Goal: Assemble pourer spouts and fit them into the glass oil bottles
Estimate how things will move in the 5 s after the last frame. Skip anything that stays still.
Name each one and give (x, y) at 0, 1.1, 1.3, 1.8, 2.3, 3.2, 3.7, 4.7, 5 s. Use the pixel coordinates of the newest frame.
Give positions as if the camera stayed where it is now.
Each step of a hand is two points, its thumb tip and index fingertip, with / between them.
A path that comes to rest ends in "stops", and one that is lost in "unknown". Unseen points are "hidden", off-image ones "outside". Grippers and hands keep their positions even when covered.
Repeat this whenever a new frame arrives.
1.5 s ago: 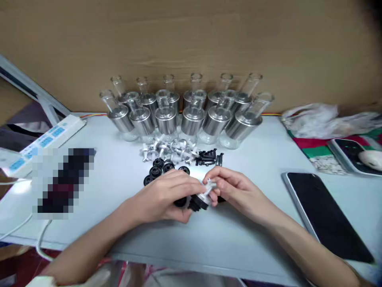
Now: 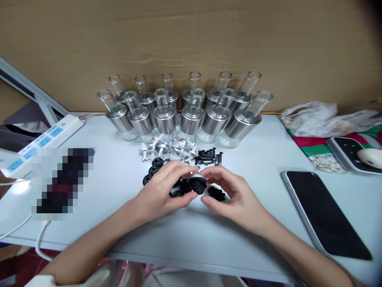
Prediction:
silver pourer spout with black ribbed stopper: (198, 183) (196, 186) (196, 186) (194, 192) (202, 187) (200, 185) (199, 183) (192, 188) (193, 189)
left hand: (194, 190)/(198, 174) (192, 197)/(190, 187) (191, 197)/(189, 189) (190, 201)/(187, 197) (192, 187)/(194, 185) (194, 185)/(190, 187) (193, 192)/(198, 177) (185, 198)/(192, 182) (186, 198)/(197, 183)
right hand: (201, 195)/(200, 179) (206, 197)/(197, 180) (205, 198)/(197, 181) (205, 204)/(197, 191) (213, 183)/(198, 175) (208, 192)/(206, 184) (205, 192)/(205, 183) (204, 200)/(195, 181) (204, 197)/(193, 181)

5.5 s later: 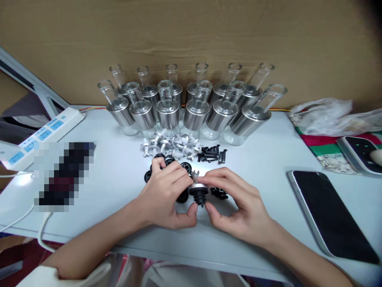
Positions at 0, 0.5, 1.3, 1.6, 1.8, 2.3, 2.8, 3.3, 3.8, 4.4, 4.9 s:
silver pourer spout with black ribbed stopper: (198, 190) (199, 198) (201, 193) (201, 189) (204, 190) (204, 191) (201, 193) (203, 182) (200, 180) (193, 177) (190, 188)
black flip-cap lever: (221, 157) (221, 157) (221, 157) (221, 157) (221, 157) (221, 157) (221, 157) (221, 157) (222, 158) (222, 164) (205, 195)
left hand: (192, 201)/(191, 192) (193, 207)/(188, 202) (196, 203)/(189, 194) (199, 198)/(193, 189) (207, 205)/(199, 188) (202, 204)/(197, 196) (199, 200)/(192, 194) (204, 200)/(206, 179) (201, 193)/(203, 187) (181, 185)/(190, 192) (202, 196)/(197, 198)
right hand: (208, 200)/(197, 183) (205, 209)/(199, 195) (207, 206)/(203, 193) (208, 201)/(207, 188) (211, 201)/(210, 190) (213, 201)/(209, 192) (207, 201)/(203, 193) (207, 196)/(210, 188) (230, 160)/(227, 161) (227, 163)/(225, 169) (211, 189)/(208, 198)

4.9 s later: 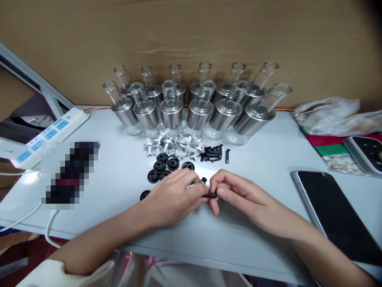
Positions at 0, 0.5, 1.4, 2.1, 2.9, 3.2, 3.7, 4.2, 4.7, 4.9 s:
silver pourer spout with black ribbed stopper: (193, 187) (201, 191) (201, 192) (199, 196) (202, 204) (204, 206) (203, 194) (202, 192) (201, 180) (201, 180)
black flip-cap lever: (209, 194) (209, 188) (205, 190) (208, 191) (206, 202) (208, 204) (210, 194) (213, 197) (217, 193) (218, 192)
left hand: (205, 195)/(200, 197) (198, 191)/(202, 198) (198, 190)/(206, 186) (201, 189)/(211, 182) (213, 212)/(195, 215) (211, 214)/(194, 218) (213, 209)/(206, 191) (209, 203)/(207, 184) (210, 198)/(203, 171) (208, 194)/(202, 174)
right hand: (215, 188)/(211, 197) (214, 180)/(209, 181) (208, 186)/(208, 184) (208, 193)/(203, 185) (204, 206)/(205, 197) (207, 205)/(200, 193) (209, 194)/(210, 188) (209, 202)/(212, 191) (216, 200)/(223, 192) (214, 204)/(219, 188)

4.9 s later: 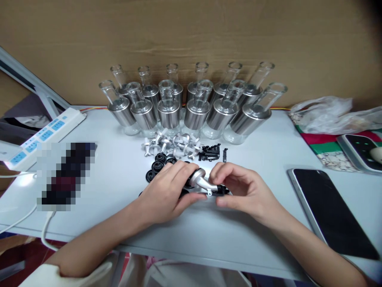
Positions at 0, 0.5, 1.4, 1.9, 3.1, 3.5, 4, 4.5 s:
silver pourer spout with black ribbed stopper: (199, 179) (201, 182) (321, 120) (283, 105) (286, 204) (254, 118) (222, 124) (206, 116)
black flip-cap lever: (216, 191) (215, 196) hidden hidden hidden hidden (230, 104) (214, 93)
glass oil bottle with steel sleeve: (251, 118) (251, 118) (251, 118) (252, 122) (205, 214) (200, 197) (196, 193) (190, 184)
left hand: (207, 193)/(200, 174) (199, 196)/(201, 178) (187, 183)/(201, 170) (195, 189)/(202, 182) (219, 247)/(204, 204) (202, 207)/(205, 188) (194, 193)/(204, 177) (192, 185)/(197, 164)
right hand: (213, 203)/(217, 187) (211, 204)/(224, 194) (335, 85)/(332, 103) (260, 97)/(266, 98) (226, 188)/(241, 198) (268, 81)/(290, 65) (235, 88)/(222, 101) (190, 143)/(221, 97)

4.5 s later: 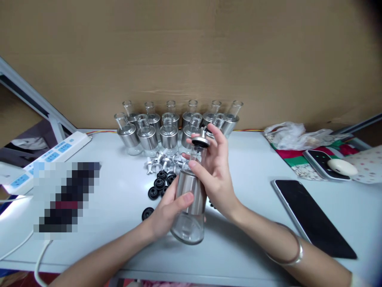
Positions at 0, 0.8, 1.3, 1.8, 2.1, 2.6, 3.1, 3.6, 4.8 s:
silver pourer spout with black ribbed stopper: (201, 141) (201, 148) (201, 151) (273, 111) (248, 119) (247, 115) stops
black flip-cap lever: (204, 128) (204, 135) (204, 135) (290, 97) (257, 108) (254, 105) stops
glass oil bottle with steel sleeve: (192, 196) (195, 204) (197, 207) (242, 136) (231, 139) stops
silver pourer spout: hidden hidden hidden hidden hidden hidden (187, 165) (190, 168) (182, 190)
left hand: (194, 193)/(196, 178) (201, 203)/(199, 187) (192, 203)/(202, 185) (195, 202)/(205, 194) (157, 169)/(168, 169) (144, 155)/(148, 156) (149, 156)/(153, 156) (151, 157)/(154, 158) (184, 175)/(184, 178)
right hand: (190, 160)/(209, 129) (190, 166)/(205, 149) (191, 159)/(206, 148) (254, 111)/(268, 109) (236, 123)/(246, 122) (243, 120)/(260, 115) (194, 166)/(189, 167) (197, 165)/(196, 169) (186, 177)/(186, 178)

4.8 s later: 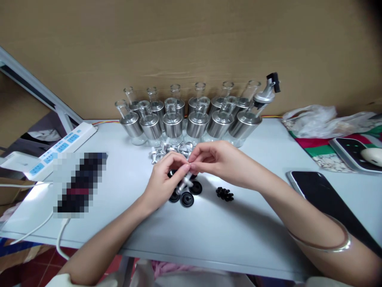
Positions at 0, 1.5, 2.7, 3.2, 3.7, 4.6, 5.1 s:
silver pourer spout: (186, 180) (188, 162) (196, 163) stops
small black tube insert: hidden hidden hidden hidden (215, 184) (205, 156) (204, 158)
left hand: (188, 165)/(188, 168) (190, 171)/(193, 152) (195, 176)/(199, 166) (198, 179)/(203, 172) (197, 178)/(203, 171) (190, 177)/(200, 171) (185, 177)/(201, 170)
right hand: (191, 167)/(191, 168) (193, 168)/(200, 176) (231, 162)/(225, 161) (224, 183)/(221, 186) (222, 185)/(213, 183) (209, 165)/(208, 156) (206, 163)/(207, 159)

